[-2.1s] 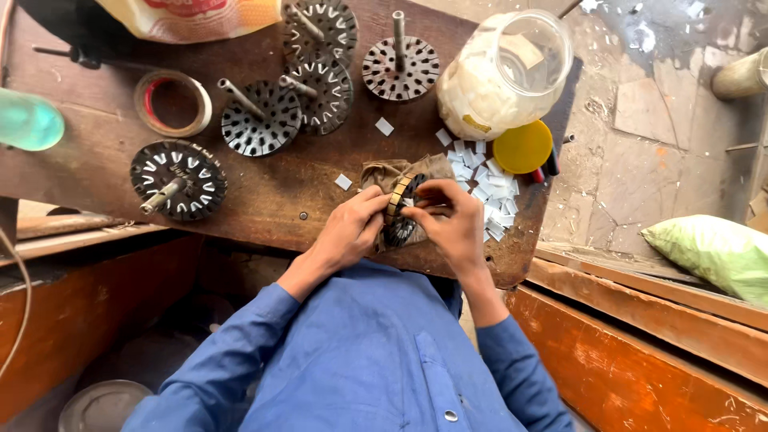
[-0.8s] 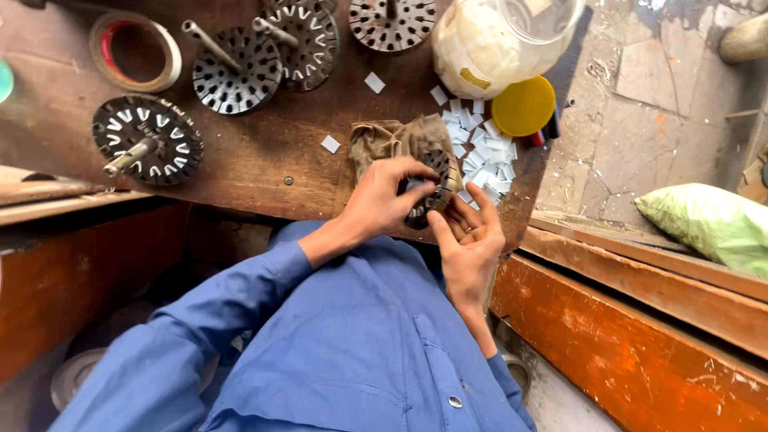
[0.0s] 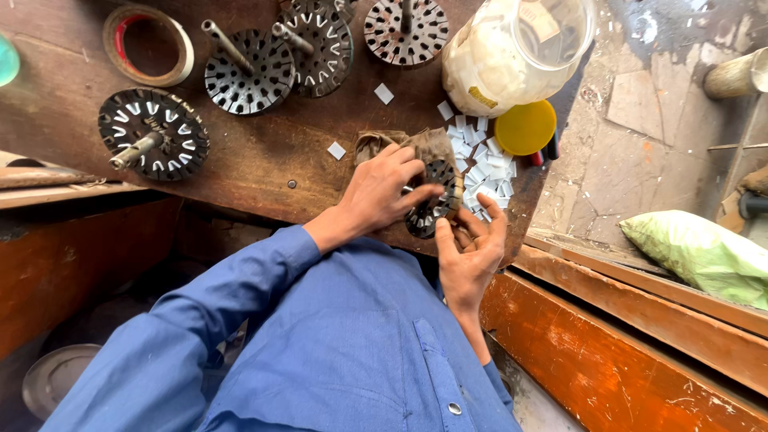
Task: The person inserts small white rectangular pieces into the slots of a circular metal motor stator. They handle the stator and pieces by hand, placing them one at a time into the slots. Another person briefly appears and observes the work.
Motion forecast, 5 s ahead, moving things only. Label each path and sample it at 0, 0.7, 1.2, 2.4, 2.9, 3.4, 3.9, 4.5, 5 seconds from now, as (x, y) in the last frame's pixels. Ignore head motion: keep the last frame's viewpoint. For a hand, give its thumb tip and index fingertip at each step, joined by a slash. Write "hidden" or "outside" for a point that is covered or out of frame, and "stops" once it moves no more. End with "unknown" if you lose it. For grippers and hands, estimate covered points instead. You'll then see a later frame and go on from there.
round slotted metal stator with shaft: (432, 197) (411, 190) (407, 179) (406, 208) (406, 208) (406, 184) stops
small white rectangular piece: hidden (411, 210) hidden (425, 173) (437, 172) hidden hidden hidden (457, 208)
brown cloth rag: (408, 146) (408, 146) (408, 146) (408, 146) (408, 146) (408, 146) (440, 161) (436, 165) (437, 169)
left hand: (437, 191)/(414, 179) (414, 190)/(398, 174) (372, 153)/(405, 142) (420, 173)/(422, 166) (431, 182)/(429, 174) (412, 190)/(403, 135) (413, 184)/(408, 138) (414, 180)/(407, 135) (407, 180)/(403, 138)
right hand: (443, 220)/(479, 194) (419, 220)/(457, 188) (395, 209)/(437, 166) (439, 181)/(445, 175) (450, 182)/(455, 173) (435, 181)/(437, 157) (448, 175)/(445, 163) (459, 157)/(462, 153) (464, 179)/(464, 172)

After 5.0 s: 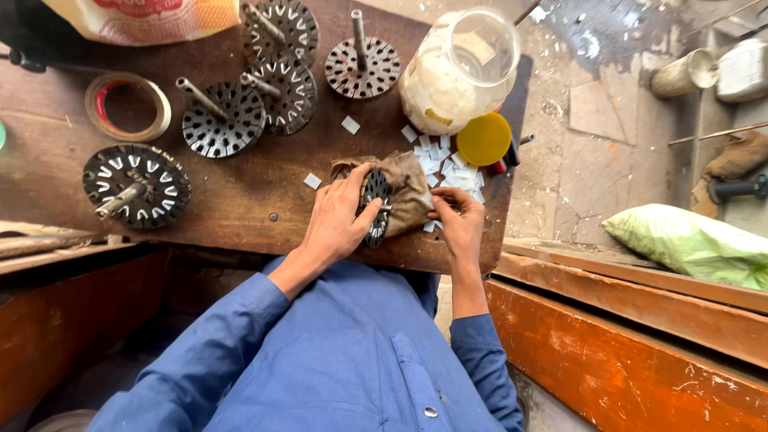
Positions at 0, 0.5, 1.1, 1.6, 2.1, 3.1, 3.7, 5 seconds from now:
round slotted metal stator with shaft: (374, 206) (372, 205) (370, 205) (368, 214) (374, 219) (381, 201) (377, 186) (381, 191)
small white rectangular piece: (430, 224) hidden hidden (418, 223) (406, 198) (419, 188) (424, 190) (382, 192)
left hand: (377, 202)/(369, 165) (377, 202)/(369, 162) (372, 201)/(362, 163) (378, 210)/(376, 180) (396, 201)/(399, 189) (388, 245)/(379, 211) (383, 236)/(374, 177) (383, 237)/(382, 147)
right hand: (433, 197)/(431, 191) (420, 215)/(422, 214) (396, 228)/(397, 223) (423, 224)/(426, 218) (408, 207)/(411, 197) (424, 191)/(424, 187) (424, 197)/(431, 192) (388, 199)/(394, 190)

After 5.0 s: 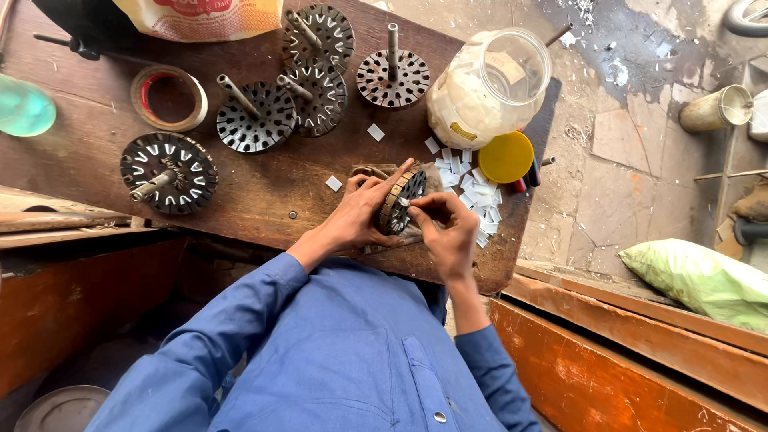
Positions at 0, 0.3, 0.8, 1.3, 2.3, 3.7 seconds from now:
round slotted metal stator with shaft: (403, 202) (410, 205) (434, 217) (427, 220) (323, 169) (323, 169)
small white rectangular piece: (404, 203) (418, 212) hidden hidden hidden hidden
metal-framed stool with wooden seat: hidden hidden hidden hidden outside (343, 430)
left hand: (401, 247)/(407, 159) (397, 253)/(423, 162) (413, 238)/(456, 179) (414, 239)/(445, 181) (346, 257)/(363, 225) (211, 253)/(212, 260)
right hand: (409, 210)/(415, 201) (422, 211)/(425, 207) (440, 245)/(455, 232) (421, 245)/(446, 232) (394, 359)/(404, 359) (325, 394)/(341, 397)

